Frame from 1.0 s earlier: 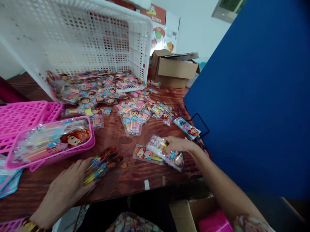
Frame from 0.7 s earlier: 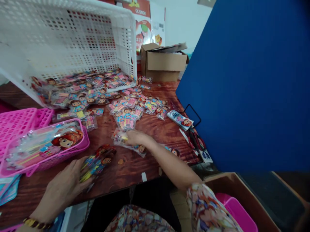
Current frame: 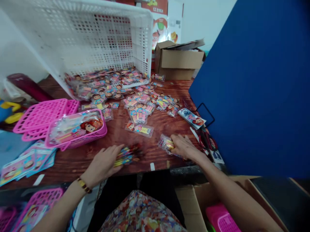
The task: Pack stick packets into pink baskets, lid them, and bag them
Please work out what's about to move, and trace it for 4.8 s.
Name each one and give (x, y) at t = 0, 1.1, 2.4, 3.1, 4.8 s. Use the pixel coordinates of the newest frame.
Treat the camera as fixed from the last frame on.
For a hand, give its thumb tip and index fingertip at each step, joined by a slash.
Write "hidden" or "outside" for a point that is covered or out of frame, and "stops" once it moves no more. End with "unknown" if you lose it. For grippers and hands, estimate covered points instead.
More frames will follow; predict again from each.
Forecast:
small bunch of stick packets: (170, 146) (122, 145) hidden hidden hidden
left hand: (119, 163)/(123, 147) (128, 164)/(109, 143) (34, 127)/(29, 122) (124, 167)/(116, 149) unknown
right hand: (173, 150)/(172, 143) (125, 146)/(125, 144) (131, 163)/(124, 146) (130, 165)/(123, 144) unknown

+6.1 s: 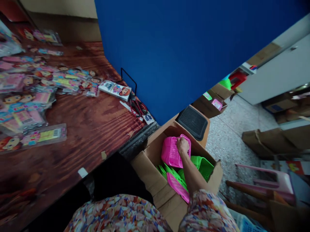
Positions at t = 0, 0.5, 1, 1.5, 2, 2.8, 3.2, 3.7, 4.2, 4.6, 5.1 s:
bundle of yellow stick packets: hidden outside outside outside outside (90, 139) (100, 133) (123, 111) stops
pink plastic basket: (175, 151) (149, 151) (64, 149) (64, 149) (64, 149) (80, 142) (91, 130) (97, 113) (95, 116) stops
bundle of brown-haired doll stick packets: hidden hidden hidden hidden hidden hidden hidden (2, 121) (19, 169) (28, 165) (35, 167)
red-haired doll yellow stick packet: (32, 139) (32, 139) (32, 139) (32, 139) (32, 139) (32, 139) (32, 139) (32, 139) (5, 217) (3, 207) (24, 201)

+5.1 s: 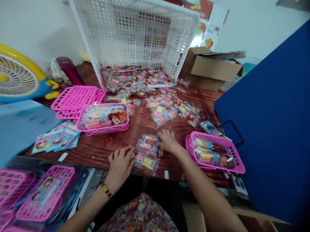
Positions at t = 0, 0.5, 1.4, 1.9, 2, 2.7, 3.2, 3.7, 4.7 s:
bundle of brown-haired doll stick packets: (151, 146) (149, 147) (151, 149) (152, 142) (150, 145) (149, 153) (147, 150) (147, 152) (148, 153)
left hand: (134, 159)/(135, 150) (132, 158)/(135, 148) (141, 158)/(141, 159) (144, 154)/(147, 144) (142, 151)/(147, 136) (140, 152)/(143, 150) (136, 151)/(141, 148) (137, 152)/(141, 151) (142, 157)/(146, 147)
right hand: (157, 142)/(158, 139) (152, 148)/(153, 143) (151, 153)/(156, 147) (157, 149)/(155, 141) (156, 149)/(153, 142) (167, 122)/(167, 122) (174, 113)/(171, 114) (167, 119)/(167, 121) (150, 160)/(149, 152)

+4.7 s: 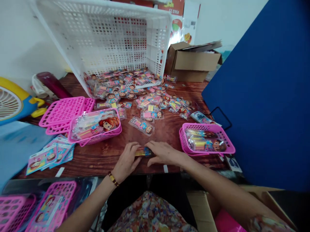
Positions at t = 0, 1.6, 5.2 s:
bundle of brown-haired doll stick packets: (144, 152) (140, 152) (139, 159)
left hand: (140, 157)/(141, 146) (135, 156)/(136, 155) (135, 165)/(136, 158)

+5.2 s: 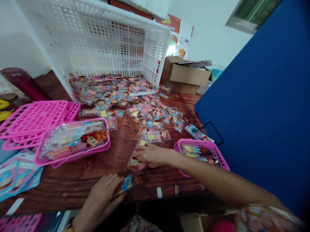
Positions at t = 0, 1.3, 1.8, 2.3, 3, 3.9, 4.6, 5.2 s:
pink basket of red-haired doll packets: (74, 142) (74, 142) (74, 142) (74, 142) (74, 142) (89, 156) (127, 161) (133, 165)
bundle of brown-haired doll stick packets: (129, 182) (104, 169) (125, 176) (125, 178) (119, 179) (147, 169) (132, 157) (121, 159)
small bunch of pink stick packets: (155, 135) (154, 139) (147, 141) (122, 172) hidden hidden hidden hidden
left hand: (123, 192)/(125, 182) (104, 180)/(101, 171) (118, 184)/(119, 178) (120, 185)/(125, 172) (116, 186)/(117, 164) (49, 176)/(66, 161) (126, 185)/(113, 170) (123, 180)/(112, 167)
right hand: (145, 165)/(140, 167) (159, 143)/(153, 133) (149, 146)/(146, 135) (130, 172)/(124, 167) (128, 180)/(122, 169) (145, 173)/(145, 161) (130, 169)/(139, 149) (120, 173)/(124, 148)

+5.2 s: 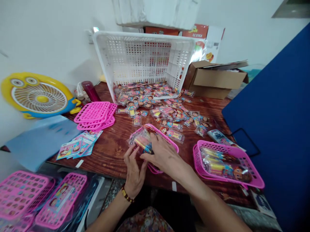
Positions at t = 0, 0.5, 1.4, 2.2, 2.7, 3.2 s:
bundle of brown-haired doll stick packets: (145, 143) (150, 147) (150, 151) (152, 148) stops
single yellow stick packet: (172, 134) (169, 130) (162, 121) (157, 132) stops
left hand: (145, 159)/(139, 147) (148, 159)/(140, 145) (150, 160)/(144, 145) (152, 159)/(146, 142) (149, 157)/(144, 143) (153, 155)/(153, 142)
right hand: (144, 152)/(148, 136) (157, 134)/(153, 131) (171, 123)/(168, 124) (156, 136)/(153, 137) (161, 137)/(158, 139) (165, 141)/(163, 140)

